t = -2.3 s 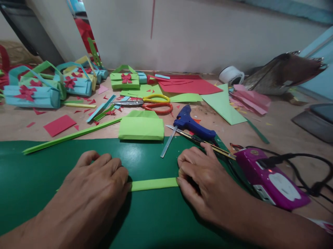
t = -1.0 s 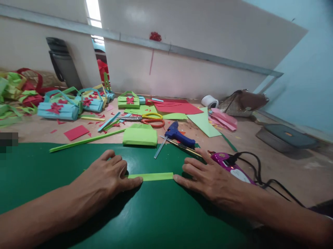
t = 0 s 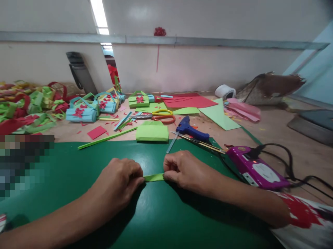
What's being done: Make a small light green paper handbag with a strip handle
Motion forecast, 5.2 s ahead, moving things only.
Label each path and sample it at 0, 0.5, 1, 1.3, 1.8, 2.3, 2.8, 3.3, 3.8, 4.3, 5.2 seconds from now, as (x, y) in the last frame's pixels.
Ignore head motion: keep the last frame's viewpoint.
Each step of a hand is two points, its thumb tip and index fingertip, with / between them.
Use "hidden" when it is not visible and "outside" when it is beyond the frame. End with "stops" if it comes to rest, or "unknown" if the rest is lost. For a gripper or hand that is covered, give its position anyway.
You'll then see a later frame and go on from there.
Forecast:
flat light green paper strip: (152, 178) (142, 178) (142, 179) (141, 180) (148, 177) (147, 179) (145, 178) (145, 178) (145, 178) (148, 179) (149, 179)
left hand: (142, 175)/(140, 183) (122, 173)/(112, 190) (118, 179)/(116, 193) (116, 178)/(112, 195) (121, 178)/(120, 192) (119, 178)/(122, 190) (120, 181)/(117, 194) (121, 176)/(115, 191) (123, 178)/(115, 191) (123, 180)/(143, 167) (108, 193)/(137, 183)
right hand: (169, 176)/(171, 180) (168, 173)/(172, 181) (167, 174)/(173, 184) (166, 174)/(171, 183) (170, 177)/(167, 181) (168, 174)/(170, 179) (166, 168)/(169, 180) (166, 168)/(170, 178) (166, 167)/(170, 176) (166, 170)/(165, 170) (167, 171)/(163, 169)

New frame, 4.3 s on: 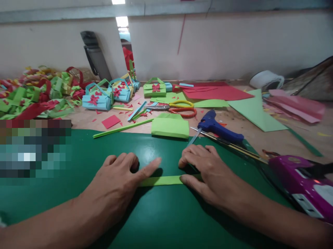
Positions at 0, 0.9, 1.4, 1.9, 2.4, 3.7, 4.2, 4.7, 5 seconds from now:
flat light green paper strip: (164, 181) (166, 181) (165, 184) (179, 181) (181, 171) (168, 149) (179, 170) (172, 144) (175, 149)
left hand: (136, 177)/(158, 166) (121, 189)/(152, 184) (129, 192)/(147, 179) (164, 184)/(166, 181) (167, 169)/(166, 176) (133, 139)/(137, 145) (170, 166)/(169, 174) (134, 136)/(139, 146) (146, 145)/(152, 151)
right hand: (185, 174)/(184, 173) (187, 175)/(183, 172) (187, 177)/(182, 171) (184, 187)/(196, 187) (197, 174)/(192, 183) (217, 158)/(205, 164) (193, 174)/(184, 173) (219, 151)/(205, 154) (200, 159)/(194, 143)

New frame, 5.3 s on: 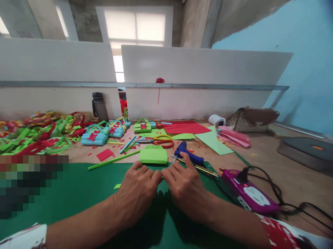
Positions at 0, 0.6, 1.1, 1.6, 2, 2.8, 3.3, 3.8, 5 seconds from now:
flat light green paper strip: (162, 177) (154, 164) (166, 171) (164, 173) (163, 170) (164, 176) (158, 166) (138, 173) (144, 185)
left hand: (151, 178)/(155, 184) (131, 159)/(136, 167) (167, 178)/(164, 193) (160, 183)/(153, 198) (151, 183)/(143, 193) (167, 181)/(162, 197) (126, 183)/(128, 190) (111, 171)/(120, 170) (147, 161)/(157, 142)
right hand: (170, 176)/(164, 180) (178, 170)/(171, 173) (160, 172)/(161, 186) (173, 158)/(179, 177) (175, 156)/(180, 175) (168, 165)/(178, 186) (175, 155)/(180, 172) (170, 180)/(163, 187) (162, 194)/(160, 190)

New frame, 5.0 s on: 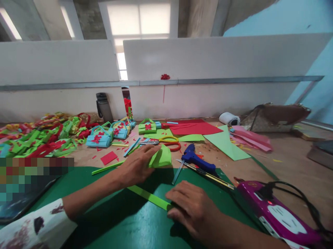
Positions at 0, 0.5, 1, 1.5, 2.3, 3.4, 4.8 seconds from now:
light green folded paper bag body: (159, 158) (139, 172) (146, 169) (153, 185) (140, 181) (147, 205) (150, 195)
left hand: (151, 168)/(162, 147) (141, 182)/(143, 154) (137, 184)/(146, 165) (145, 204)/(163, 191) (136, 194)/(130, 199) (147, 202)/(146, 228) (155, 206)/(156, 215)
right hand: (168, 211)/(166, 204) (167, 183)/(164, 172) (170, 187)/(169, 184) (175, 187)/(168, 186) (175, 190)/(172, 189) (162, 216)/(164, 215) (172, 207)/(167, 204)

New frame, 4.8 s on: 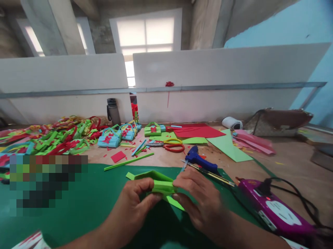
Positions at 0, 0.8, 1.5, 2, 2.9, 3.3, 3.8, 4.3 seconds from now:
light green folded paper bag body: (159, 184) (159, 183) (160, 185) (159, 185) (159, 186) (160, 193) (159, 188) (158, 187)
left hand: (164, 194)/(165, 202) (166, 194)/(171, 194) (167, 194)/(170, 198) (169, 197)/(170, 204) (166, 202)/(172, 200) (169, 206)/(173, 216) (165, 200)/(164, 206) (164, 201)/(160, 214)
right hand: (178, 194)/(174, 190) (175, 195)/(173, 189) (183, 202)/(173, 195) (177, 195)/(172, 190) (173, 195)/(174, 195) (172, 203)/(171, 202) (174, 204)/(173, 205) (170, 210)/(169, 215)

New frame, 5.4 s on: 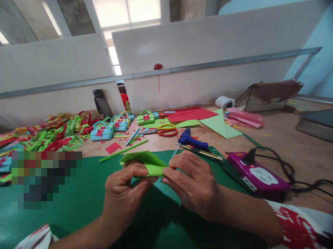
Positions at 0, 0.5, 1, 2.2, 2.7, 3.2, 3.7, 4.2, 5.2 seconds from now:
light green folded paper bag body: (149, 164) (153, 164) (153, 165) (147, 164) (153, 163) (154, 162) (160, 156) (159, 164) (157, 175)
left hand: (153, 176)/(151, 180) (156, 178)/(158, 181) (155, 182)/(163, 182) (147, 184)/(156, 181) (156, 176)/(156, 168) (150, 171)/(154, 163) (150, 173)/(144, 146) (153, 175)/(155, 154) (148, 174)/(154, 171)
right hand: (167, 177)/(163, 176) (173, 176)/(164, 179) (174, 183)/(165, 185) (164, 180)/(168, 176) (169, 170)/(169, 179) (163, 172)/(161, 168) (170, 161)/(170, 166) (166, 168)/(163, 171) (166, 179)/(155, 182)

